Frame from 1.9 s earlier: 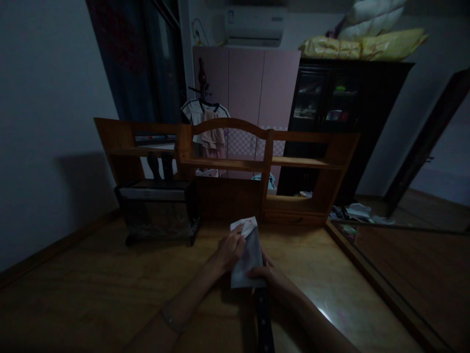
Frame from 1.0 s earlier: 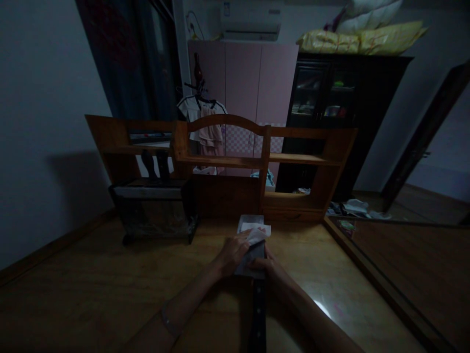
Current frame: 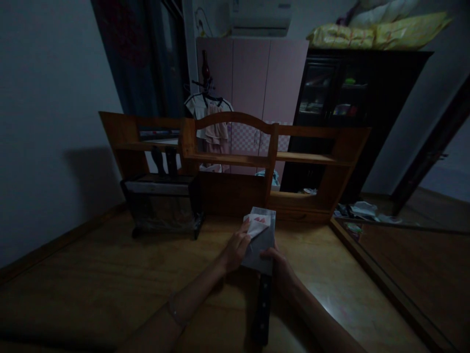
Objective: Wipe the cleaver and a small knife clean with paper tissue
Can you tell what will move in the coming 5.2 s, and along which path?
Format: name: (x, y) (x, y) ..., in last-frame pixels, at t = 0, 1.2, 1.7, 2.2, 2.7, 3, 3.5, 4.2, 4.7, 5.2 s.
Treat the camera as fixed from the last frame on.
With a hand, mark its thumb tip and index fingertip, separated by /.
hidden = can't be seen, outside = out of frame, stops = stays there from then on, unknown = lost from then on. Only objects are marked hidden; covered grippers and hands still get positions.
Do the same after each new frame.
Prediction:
steel cleaver with black handle: (261, 259) (270, 256) (265, 256) (268, 256) (271, 253) (272, 251) (274, 248) (270, 254) (273, 250) (273, 250)
white paper tissue: (256, 225) (253, 223) (255, 227) (265, 238) (256, 231) (259, 231) (261, 240) (262, 237) stops
left hand: (249, 235)/(258, 225) (254, 238)/(265, 224) (251, 238)/(262, 225) (264, 256)/(279, 239) (257, 244)/(268, 230) (257, 245)/(268, 231) (258, 249)/(270, 245) (259, 247)/(271, 239) (256, 245)/(269, 234) (258, 248)/(270, 235)
right hand: (264, 251)/(260, 238) (273, 242)/(277, 232) (276, 233)/(264, 230) (278, 233)/(271, 236) (281, 234)/(272, 229) (284, 230)/(271, 228) (286, 230)/(275, 229) (279, 233)/(271, 233) (284, 232)/(272, 228) (285, 230)/(272, 228)

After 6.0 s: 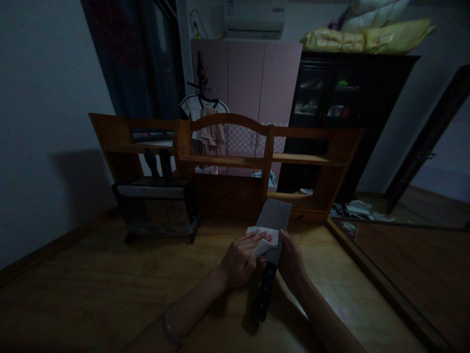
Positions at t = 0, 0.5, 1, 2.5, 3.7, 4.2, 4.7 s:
steel cleaver with black handle: (272, 252) (269, 250) (269, 256) hidden (265, 257) (258, 268) (260, 265)
white paper tissue: (263, 239) (262, 238) (264, 241) (267, 248) (255, 233) (244, 226) (250, 231)
left hand: (258, 255)/(275, 242) (258, 254)/(272, 237) (259, 255)/(275, 243) (261, 260)/(278, 259) (250, 239)/(259, 237) (239, 234)/(242, 241) unknown

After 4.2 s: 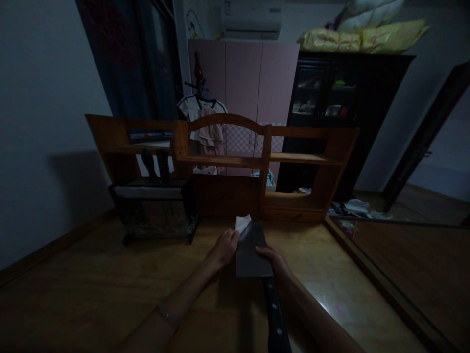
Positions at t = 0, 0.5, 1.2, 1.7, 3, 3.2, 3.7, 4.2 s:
steel cleaver with black handle: (257, 267) (258, 264) (260, 261) hidden (263, 242) (261, 242) (246, 246) (242, 237)
white paper tissue: (242, 226) (249, 230) (261, 238) (264, 239) (266, 245) (264, 245) (263, 236) (282, 232)
right hand: (257, 247)/(254, 244) (266, 234)/(257, 232) (273, 229)/(258, 231) unknown

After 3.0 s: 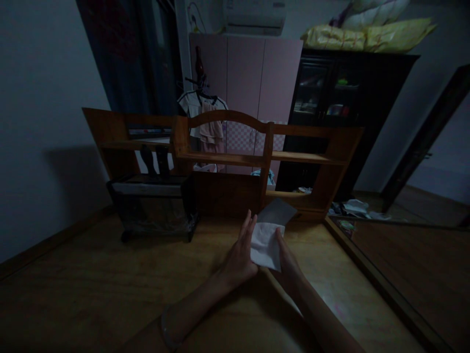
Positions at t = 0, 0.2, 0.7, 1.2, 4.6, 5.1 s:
steel cleaver with black handle: (264, 241) (262, 241) (246, 245) (242, 237) (236, 258) (238, 259)
white paper tissue: (266, 245) (265, 244) (263, 236) (282, 232) (242, 239) (241, 239)
left hand: (257, 255)/(257, 219) (257, 257)/(256, 219) (250, 241)/(252, 220) (248, 223)/(249, 230) (238, 243)/(237, 241) (238, 240)/(239, 239)
right hand: (275, 229)/(260, 229) (276, 228)/(260, 227) (278, 225)/(267, 218) (287, 216)/(283, 218) unknown

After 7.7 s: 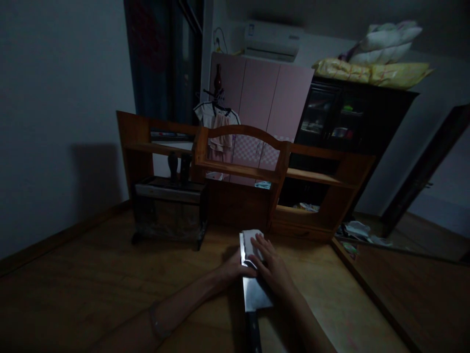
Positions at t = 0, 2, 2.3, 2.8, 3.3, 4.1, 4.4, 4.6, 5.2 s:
white paper tissue: (253, 244) (287, 239) (277, 238) (285, 237) (254, 245) (255, 245) (257, 245) (256, 244) (249, 243)
left hand: (256, 277)/(260, 241) (259, 278)/(261, 252) stops
right hand: (253, 257)/(252, 239) (288, 240)/(282, 239) (280, 240)/(278, 236) (292, 238)/(293, 225) (252, 258)/(247, 240) (250, 254)/(246, 237) (255, 251)/(252, 238) (254, 252)/(251, 238) (248, 255)/(242, 240)

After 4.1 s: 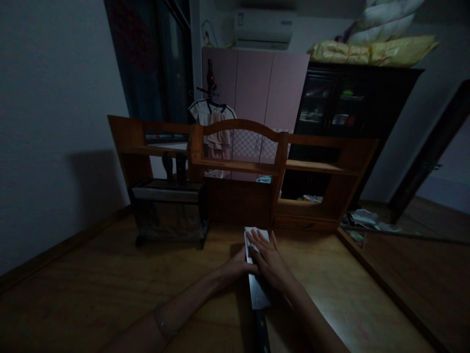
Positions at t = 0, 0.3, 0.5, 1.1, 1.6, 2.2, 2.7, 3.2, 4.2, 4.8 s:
white paper tissue: (257, 240) (260, 240) (259, 240) (251, 239) (258, 239) (261, 239) (259, 239) (255, 239) hidden (269, 243)
left hand: (260, 274)/(263, 243) (262, 273)/(265, 245) (262, 273)/(265, 244) (260, 274)/(268, 253) (259, 274)/(264, 243) (261, 265)/(264, 243) unknown
right hand: (253, 250)/(248, 233) (258, 246)/(254, 233) (257, 247)/(254, 234) (250, 251)/(244, 237) (257, 247)/(251, 234) (262, 246)/(258, 236) (258, 250)/(253, 237) (253, 252)/(247, 238) unknown

